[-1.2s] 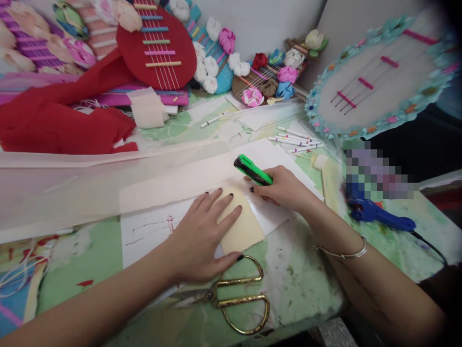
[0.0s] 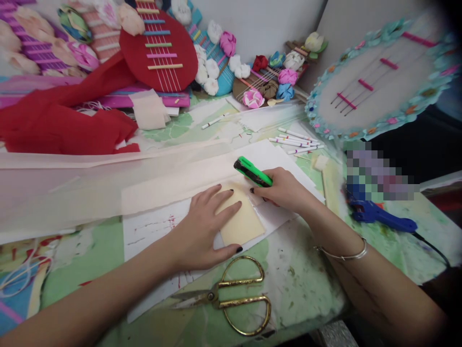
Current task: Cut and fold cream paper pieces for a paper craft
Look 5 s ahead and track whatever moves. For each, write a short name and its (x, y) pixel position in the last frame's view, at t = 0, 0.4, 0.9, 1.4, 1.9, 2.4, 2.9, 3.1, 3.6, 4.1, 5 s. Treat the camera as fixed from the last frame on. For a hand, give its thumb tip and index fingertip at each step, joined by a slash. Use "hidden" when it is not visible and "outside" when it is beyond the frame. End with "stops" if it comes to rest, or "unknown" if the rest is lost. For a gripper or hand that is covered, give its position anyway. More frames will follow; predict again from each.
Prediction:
green utility knife: (256, 173) (255, 173) (258, 174) (259, 175) (311, 145) (261, 164) (250, 175) stops
right hand: (256, 191)/(262, 194) (257, 190)/(261, 193) (256, 190)/(263, 195) (256, 189)/(258, 193) (284, 146)/(271, 152) (244, 171)/(241, 169) (235, 183)/(231, 177) stops

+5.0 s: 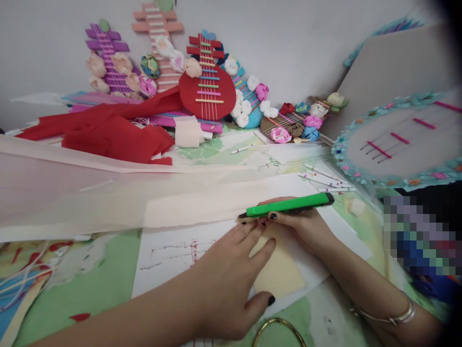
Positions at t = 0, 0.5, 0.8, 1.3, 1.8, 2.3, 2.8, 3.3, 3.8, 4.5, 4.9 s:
green utility knife: (287, 205) (289, 204) (290, 203) (291, 205) (294, 204) (297, 202) (301, 200) (299, 201) (299, 201) (304, 200) (300, 201)
right hand: (271, 215)/(265, 203) (270, 214)/(263, 204) (273, 214)/(266, 204) (272, 216)/(266, 205) (275, 215)/(268, 204) (279, 213)/(272, 202) (282, 211)/(276, 201) (282, 211)/(276, 199) (280, 212)/(274, 200) (285, 211)/(280, 200) (282, 213)/(274, 200)

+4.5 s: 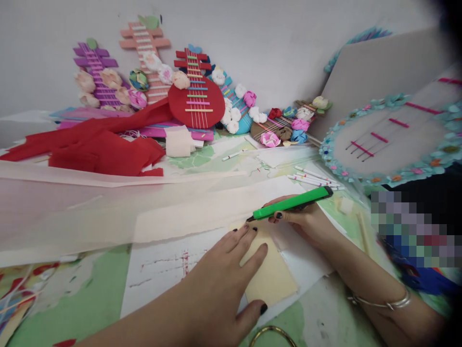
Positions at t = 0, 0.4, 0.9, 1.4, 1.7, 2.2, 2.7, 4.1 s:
green utility knife: (291, 203) (288, 205) (287, 206) (290, 204) (290, 204) (297, 201) (300, 200) (295, 202)

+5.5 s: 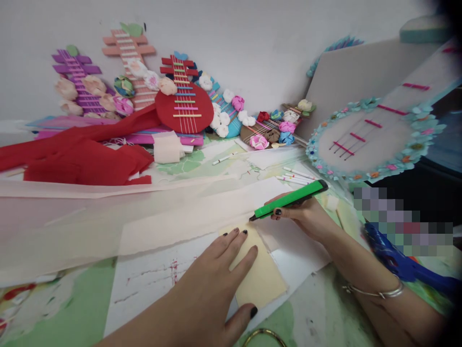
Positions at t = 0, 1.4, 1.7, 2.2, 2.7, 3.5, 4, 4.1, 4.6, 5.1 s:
green utility knife: (289, 200) (286, 201) (289, 200) (290, 198) (293, 198) (296, 199) (297, 196) (303, 190) (306, 196) (291, 203)
pale yellow template card: (256, 270) (256, 270) (256, 270) (256, 270) (256, 270) (256, 270) (256, 270) (256, 270) (250, 267) (141, 298)
right hand: (275, 211)/(273, 207) (271, 215)/(267, 204) (274, 214)/(270, 204) (275, 213)/(273, 204) (276, 213)/(274, 205) (275, 211)/(275, 207) (278, 206)/(280, 207) (286, 193)/(286, 197) (294, 195)/(295, 193) (289, 206)/(293, 196)

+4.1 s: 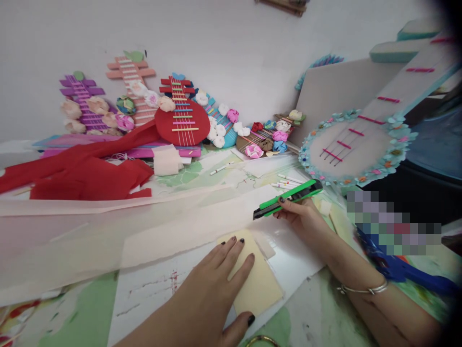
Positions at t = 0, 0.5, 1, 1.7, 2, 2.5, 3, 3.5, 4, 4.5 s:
green utility knife: (289, 199) (297, 203) (285, 212) (297, 229) stops
pale yellow template card: (253, 276) (246, 275) (143, 308) (137, 342) stops
cream paper strip: (196, 230) (196, 230) (196, 230) (208, 237) (208, 238) (219, 237) (217, 232) (205, 230) (202, 232) (203, 229)
left hand: (245, 319)/(255, 259) (234, 313)/(243, 299) (136, 254)/(134, 259) (253, 314)/(248, 320) (252, 295)/(248, 301) (207, 232)/(205, 240) (202, 230)/(209, 215) (191, 225)/(198, 212) (185, 221)/(194, 213) (185, 221)/(194, 214)
right hand: (278, 201)/(278, 204) (287, 202)/(288, 200) (283, 212)/(286, 203) (270, 223)/(271, 230) (270, 223)/(271, 229) (264, 219)/(269, 225) (256, 214)/(257, 214) (244, 218)/(247, 215) (234, 210)/(240, 212) (233, 225)/(234, 216)

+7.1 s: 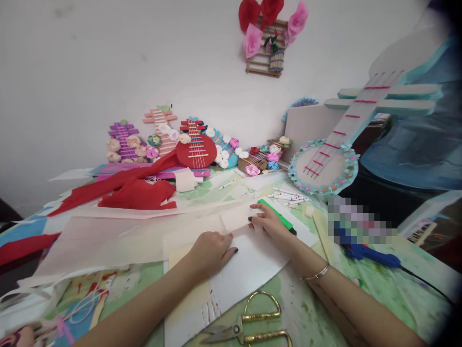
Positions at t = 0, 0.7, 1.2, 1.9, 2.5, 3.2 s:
cream paper strip: (215, 227) (225, 221) (225, 222) (228, 220) (230, 217) (234, 219)
left hand: (234, 247)/(229, 245) (228, 235)/(232, 235) (228, 233)/(232, 233) (234, 231)/(241, 229) (234, 226)/(239, 226) (240, 230)/(246, 228)
right hand: (251, 219)/(251, 208) (256, 212)/(254, 214) (251, 227)/(247, 227) (250, 224)/(244, 222) (260, 217)/(252, 220) (258, 224)/(256, 223)

